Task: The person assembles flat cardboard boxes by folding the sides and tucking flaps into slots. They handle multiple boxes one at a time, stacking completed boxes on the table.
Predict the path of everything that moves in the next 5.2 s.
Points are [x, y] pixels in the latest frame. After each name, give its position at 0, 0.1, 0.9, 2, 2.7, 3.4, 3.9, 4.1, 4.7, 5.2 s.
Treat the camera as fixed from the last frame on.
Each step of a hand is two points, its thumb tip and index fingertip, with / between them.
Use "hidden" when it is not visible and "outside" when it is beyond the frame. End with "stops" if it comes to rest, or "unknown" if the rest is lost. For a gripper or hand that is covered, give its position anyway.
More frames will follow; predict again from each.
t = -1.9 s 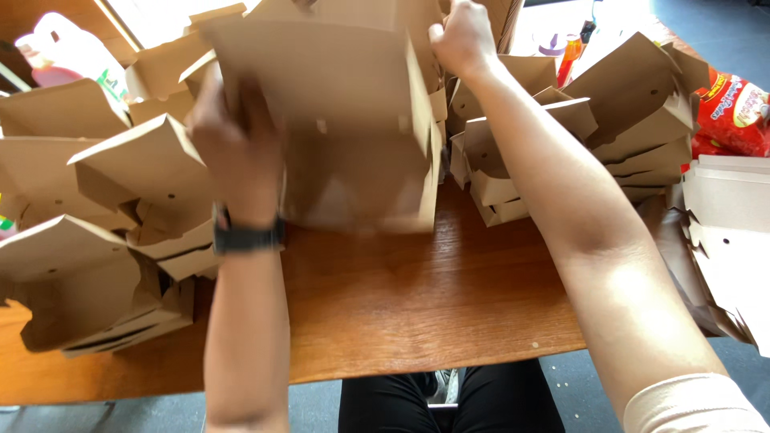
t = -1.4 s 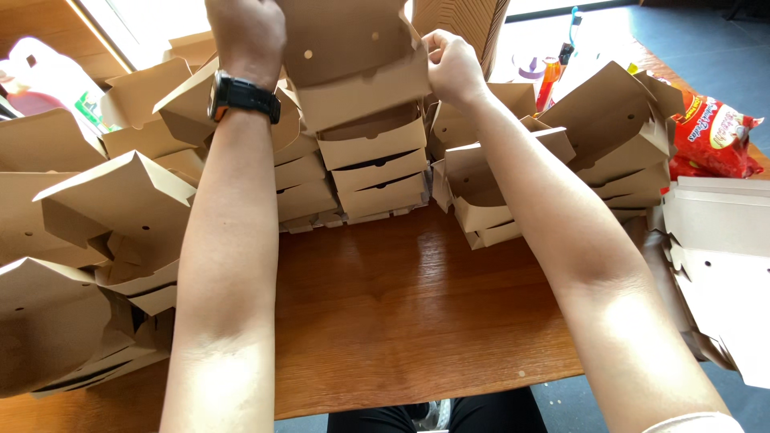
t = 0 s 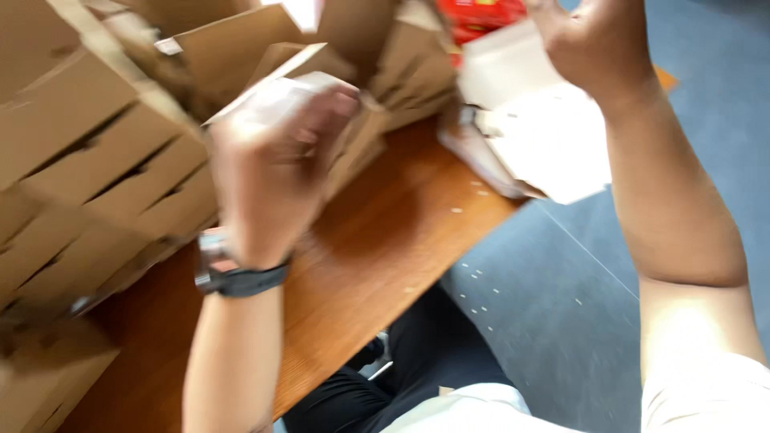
brown cardboard food box: [535, 114] [535, 114] [530, 117] [474, 96] [273, 346] [255, 345] [255, 349] [257, 360] [251, 368] [250, 364]
left hand: [345, 99]/[352, 109] [458, 126]/[469, 127] [495, 184]/[514, 177] [427, 180]/[414, 204] [240, 425]/[223, 425] [305, 323]/[308, 320] [304, 327]/[305, 320] [297, 330]/[295, 324] [311, 333]/[305, 321] [314, 334]/[300, 325]

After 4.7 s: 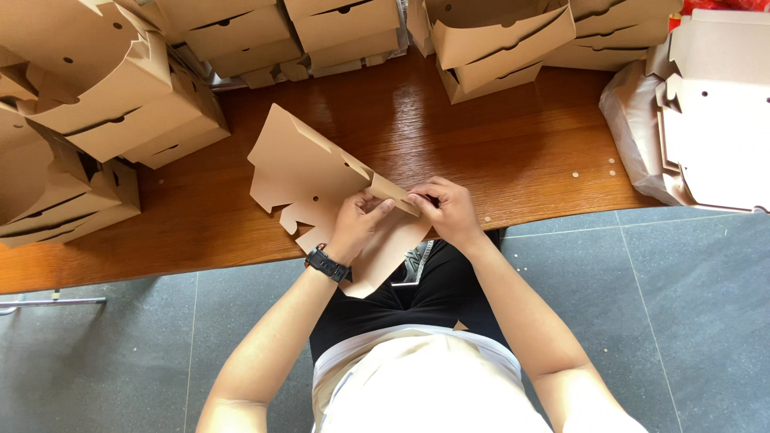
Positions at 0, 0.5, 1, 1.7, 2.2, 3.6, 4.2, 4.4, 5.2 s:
brown cardboard food box: [337, 198] [336, 196] [335, 195] [331, 191] [340, 185] [319, 167] [323, 191] [325, 201] [326, 201]
left hand: [397, 203]/[398, 191] [398, 206]/[391, 191] [402, 203]/[401, 185] [383, 184]/[387, 178] [356, 278]/[372, 242] [370, 176]/[369, 173] [379, 181]/[382, 184] [378, 177]/[387, 185] [387, 183]/[393, 178]
right hand: [410, 197]/[408, 193] [400, 196]/[399, 194] [407, 188]/[407, 188] [395, 196]/[401, 197] [407, 154]/[412, 152] [422, 163]/[426, 162] [402, 167]/[404, 182] [401, 171]/[402, 184] [397, 171]/[398, 184]

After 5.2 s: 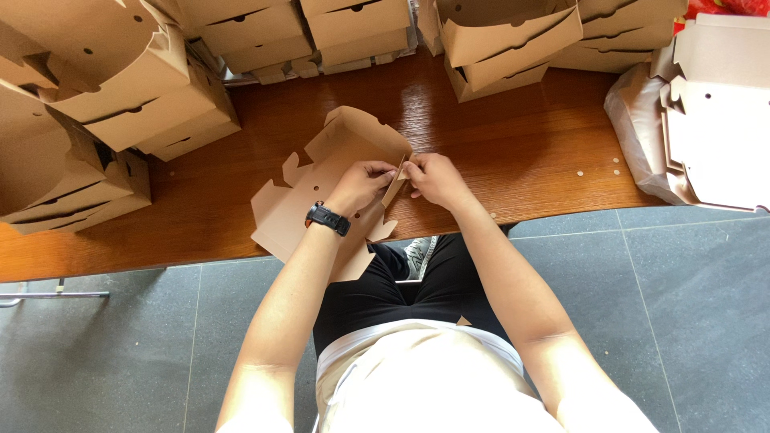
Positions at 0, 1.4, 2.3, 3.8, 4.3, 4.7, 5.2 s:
brown cardboard food box: [334, 192] [325, 205] [319, 178] [349, 197] [346, 201] [345, 202] [350, 208]
left hand: [395, 175]/[401, 171] [399, 191]/[397, 183] [386, 170]/[388, 168] [389, 184]/[395, 180] [389, 186]/[392, 195] [381, 182]/[386, 179] [380, 185]/[387, 169]
right hand: [405, 164]/[405, 177] [395, 171]/[396, 188] [383, 226]/[391, 226] [405, 182]/[403, 182] [400, 181]/[398, 182] [394, 183]/[397, 183] [397, 187]/[400, 189]

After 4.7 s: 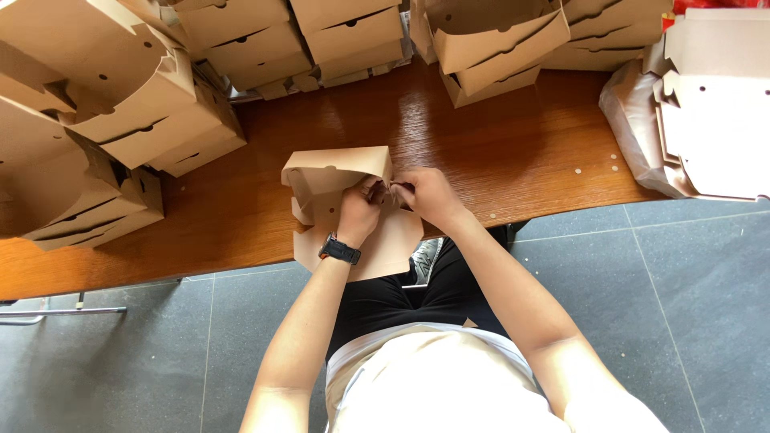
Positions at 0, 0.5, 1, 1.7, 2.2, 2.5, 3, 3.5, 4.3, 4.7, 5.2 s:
brown cardboard food box: [346, 208] [352, 215] [353, 212] [371, 230] [353, 159] [357, 145] [363, 143] [348, 165] [345, 169] [347, 172] [341, 180]
left hand: [381, 188]/[386, 184] [381, 191]/[387, 175] [390, 185]/[389, 180] [314, 244]/[312, 248] [326, 228]/[338, 237] [369, 212]/[371, 212] [388, 200]/[390, 194] [395, 201]/[399, 188] [396, 183]/[400, 175] [395, 180]/[396, 179] [387, 162]/[395, 144]
right hand: [393, 188]/[396, 188] [397, 192]/[400, 193] [396, 188]/[405, 188] [399, 174]/[401, 180] [412, 152]/[416, 155] [398, 197]/[411, 198] [412, 183]/[407, 188] [402, 183]/[400, 187] [405, 184]/[408, 191] [395, 187]/[405, 197] [397, 189]/[409, 189]

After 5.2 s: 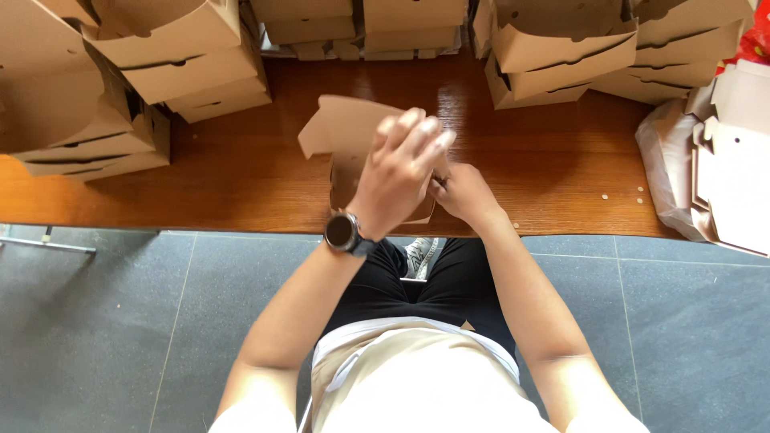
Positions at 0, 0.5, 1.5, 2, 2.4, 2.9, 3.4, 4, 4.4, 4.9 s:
brown cardboard food box: [371, 162] [389, 170] [386, 171] [388, 172] [406, 191] [399, 186] [393, 190] [394, 203] [398, 209] [394, 214]
left hand: [435, 153]/[450, 136] [436, 137]/[436, 142] [435, 154]/[457, 131] [434, 148]/[449, 135] [299, 130]/[312, 99] [350, 170]/[361, 151] [362, 174]/[355, 161] [352, 169]/[362, 167] [358, 191]/[360, 180] [367, 188]/[341, 145]
right hand: [428, 182]/[439, 185] [441, 168]/[438, 146] [437, 158]/[440, 157] [436, 171]/[440, 173] [453, 167]/[454, 166] [434, 164]/[437, 168] [432, 169]/[435, 176] [397, 160]/[410, 120] [344, 172]/[351, 171] [345, 168]/[345, 166]

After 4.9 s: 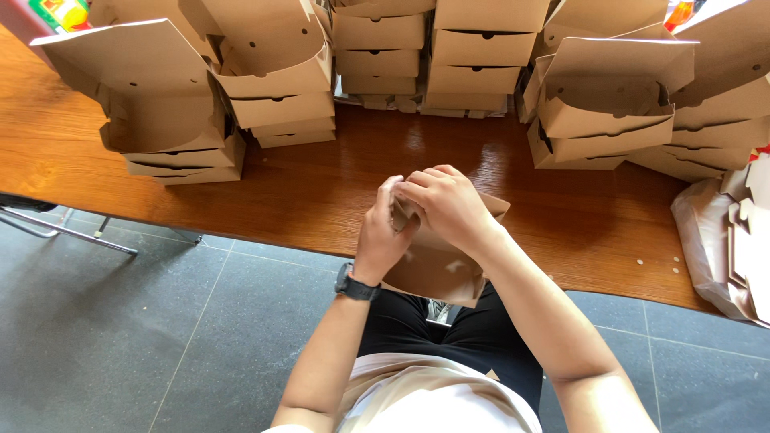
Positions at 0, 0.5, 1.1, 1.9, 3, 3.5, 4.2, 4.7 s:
brown cardboard food box: [439, 244] [428, 232] [361, 217] [261, 153] [281, 153] [281, 151] [266, 148] [283, 169]
left hand: [416, 219]/[400, 179] [378, 203]/[387, 184] [322, 197]/[324, 180] [238, 209]/[222, 198] [308, 168]/[301, 139] [295, 196]/[289, 167] [285, 175]/[267, 148] [486, 225]/[492, 220]
right hand: [403, 197]/[403, 195] [481, 191]/[476, 170] [401, 265]/[398, 263] [311, 211]/[312, 207] [431, 235]/[426, 228] [313, 152]/[332, 119] [309, 149]/[326, 120] [574, 210]/[577, 200]

